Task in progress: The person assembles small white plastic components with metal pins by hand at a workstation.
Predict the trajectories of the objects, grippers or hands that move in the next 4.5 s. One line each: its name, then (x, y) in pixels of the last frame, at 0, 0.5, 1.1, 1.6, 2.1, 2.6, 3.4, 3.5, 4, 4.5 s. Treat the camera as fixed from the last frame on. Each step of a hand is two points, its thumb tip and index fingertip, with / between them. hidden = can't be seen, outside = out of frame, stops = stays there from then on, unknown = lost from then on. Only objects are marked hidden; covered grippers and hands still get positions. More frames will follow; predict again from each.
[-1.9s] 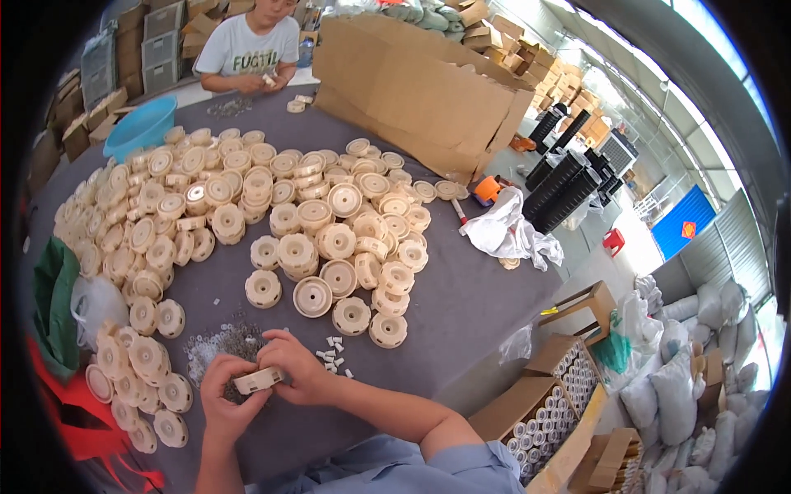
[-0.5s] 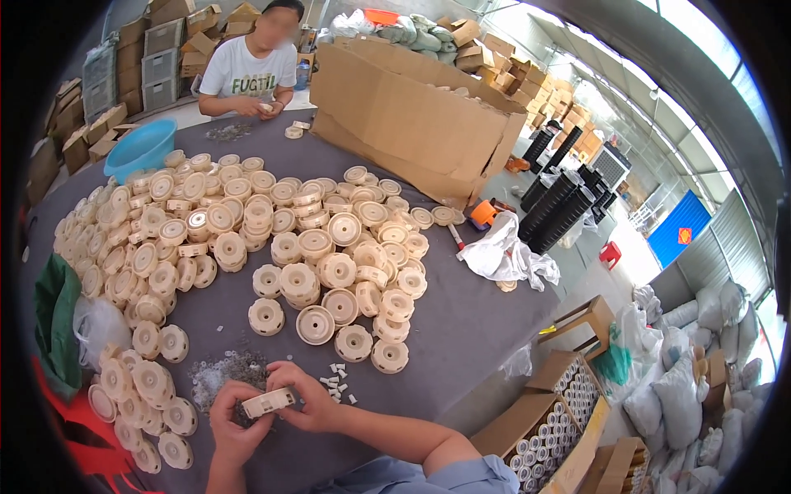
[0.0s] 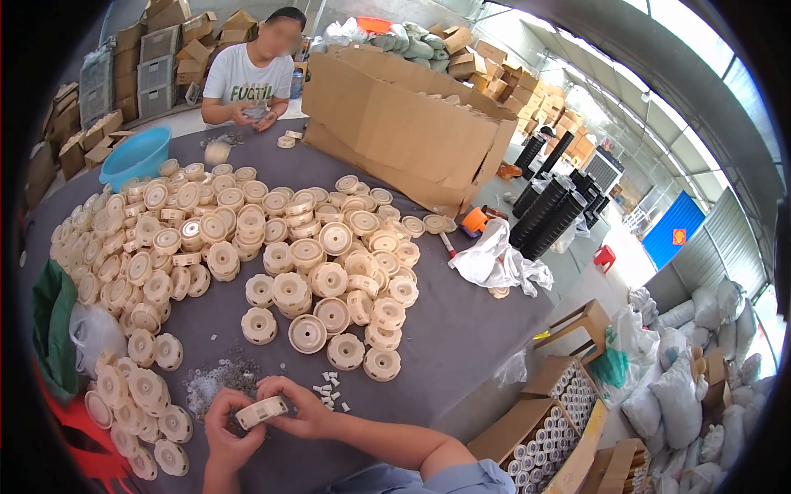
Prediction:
cream plastic scalloped wheel: (261, 412) (263, 402) (126, 342) (116, 341) stops
small white plastic insert: hidden hidden hidden hidden hidden (307, 395) (291, 370) (294, 368) (287, 379) (285, 376)
left hand: (259, 423)/(248, 411) (262, 415)/(250, 404) (135, 374)/(131, 355) (157, 377)/(153, 362) (208, 400)/(203, 390) (216, 409)/(210, 400) (193, 395)/(186, 381) (192, 384)/(188, 372) (186, 373)/(188, 369) (181, 371)/(182, 367)
right hand: (267, 420)/(265, 400) (276, 421)/(263, 393) (281, 394)/(273, 368) (316, 349)/(313, 343) (312, 380)/(308, 373) (312, 397)/(309, 386) (295, 377)/(290, 367) (297, 376)/(292, 367) (288, 387)/(283, 378) (283, 384)/(279, 376)

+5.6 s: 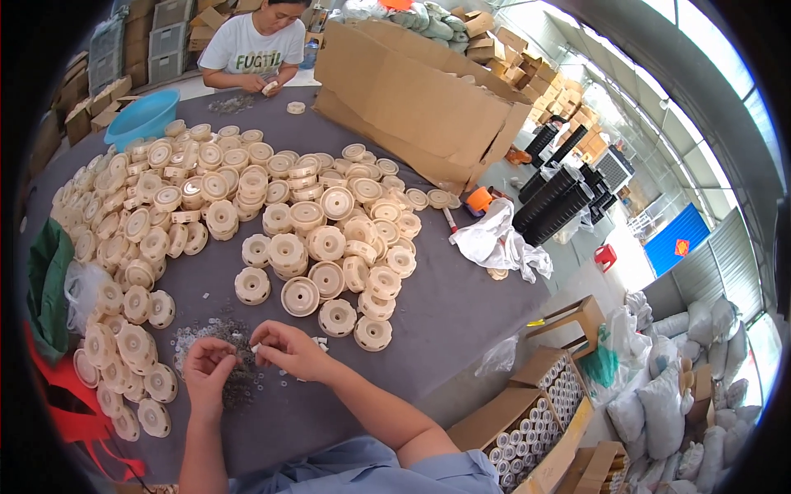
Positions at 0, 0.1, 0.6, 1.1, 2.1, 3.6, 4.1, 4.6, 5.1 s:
cream plastic scalloped wheel: (252, 285) (252, 285) (252, 285) (252, 285) (252, 285) (238, 338) stops
small white plastic insert: (256, 350) (253, 353) (250, 356) (260, 353) (281, 313) (248, 348) hidden hidden hidden
left hand: (228, 358)/(221, 344) (237, 366)/(231, 354) (233, 364)/(228, 355) (246, 362)/(242, 350) (246, 337)/(237, 312) (240, 359)/(227, 337) (238, 358)/(227, 335) (234, 353)/(223, 332) (235, 353)/(223, 330)
right hand: (261, 353)/(254, 346) (256, 356)/(252, 350) (254, 359)/(250, 351) (262, 358)/(257, 349) (284, 317)/(283, 306) (255, 355)/(246, 340) stops

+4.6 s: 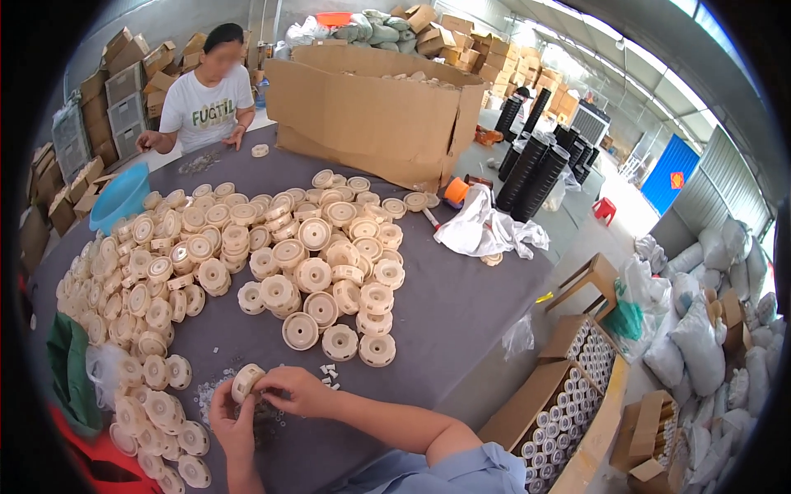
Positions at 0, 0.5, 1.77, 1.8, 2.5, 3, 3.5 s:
right hand: (267, 397)/(257, 389) (266, 396)/(259, 387) (281, 390)/(273, 383) stops

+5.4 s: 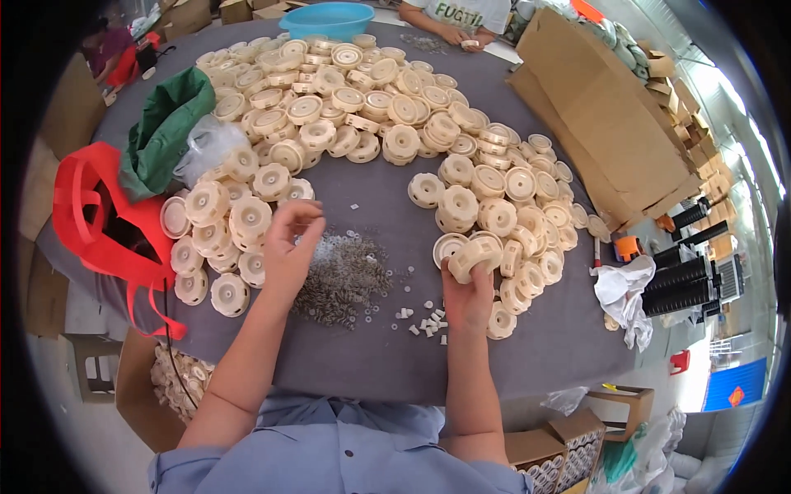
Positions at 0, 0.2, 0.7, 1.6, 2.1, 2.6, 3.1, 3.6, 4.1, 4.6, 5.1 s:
cream plastic scalloped wheel: (473, 258) (462, 260) (487, 262) (496, 261) (495, 260) (486, 264) (450, 271) (375, 301) (358, 334) stops
left hand: (316, 221)/(312, 206) (352, 228)/(357, 220) (405, 267)/(410, 262) (310, 206)/(316, 201) (282, 220)/(287, 220) (283, 229)/(287, 228) (276, 223)/(277, 223) (355, 291)/(359, 283) (350, 315)/(356, 309) (351, 317)/(360, 309) (346, 322)/(353, 316)
right hand: (479, 263)/(482, 242) (462, 267)/(475, 248) (488, 268)/(501, 252) (503, 267)/(498, 248) (503, 264)/(491, 249) (491, 262)/(483, 260) (457, 278)/(448, 254) (376, 309)/(381, 291) (364, 331)/(370, 322) stops

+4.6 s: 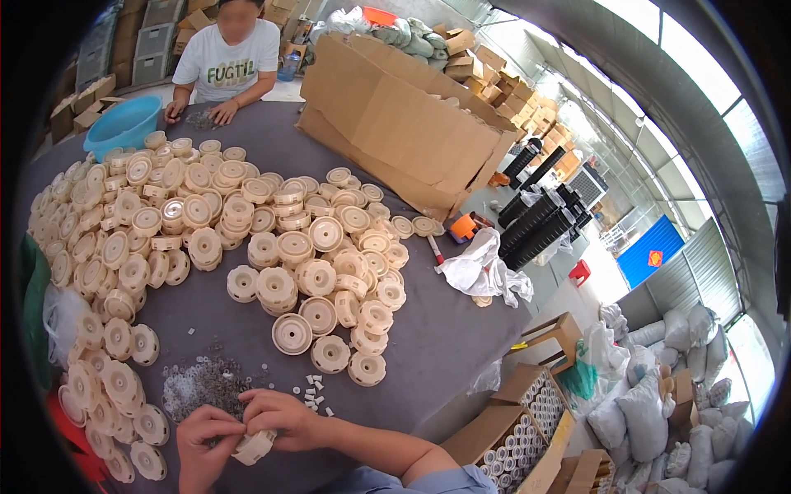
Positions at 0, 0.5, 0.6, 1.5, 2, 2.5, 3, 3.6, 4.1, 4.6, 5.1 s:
left hand: (240, 438)/(241, 429) (240, 444)/(240, 437) (241, 441)/(240, 432) (238, 443)/(239, 431) (238, 443)/(239, 431) (259, 469)/(238, 430) (255, 462)/(236, 435) (234, 440)/(237, 431) stops

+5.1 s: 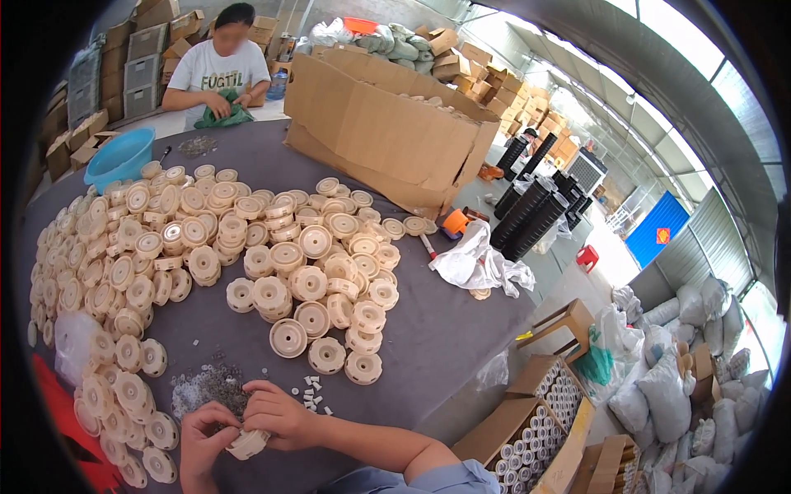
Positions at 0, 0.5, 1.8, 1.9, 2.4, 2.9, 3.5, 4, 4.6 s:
cream plastic scalloped wheel: (248, 442) (251, 443) (251, 446) (250, 445) (250, 436) (249, 434) (249, 432) (249, 431) (248, 425)
left hand: (237, 435)/(236, 426) (240, 444)/(238, 426) (241, 437)/(240, 429) (240, 436)/(240, 428) (254, 458)/(242, 426) (260, 458)/(241, 424) (257, 445)/(243, 422) stops

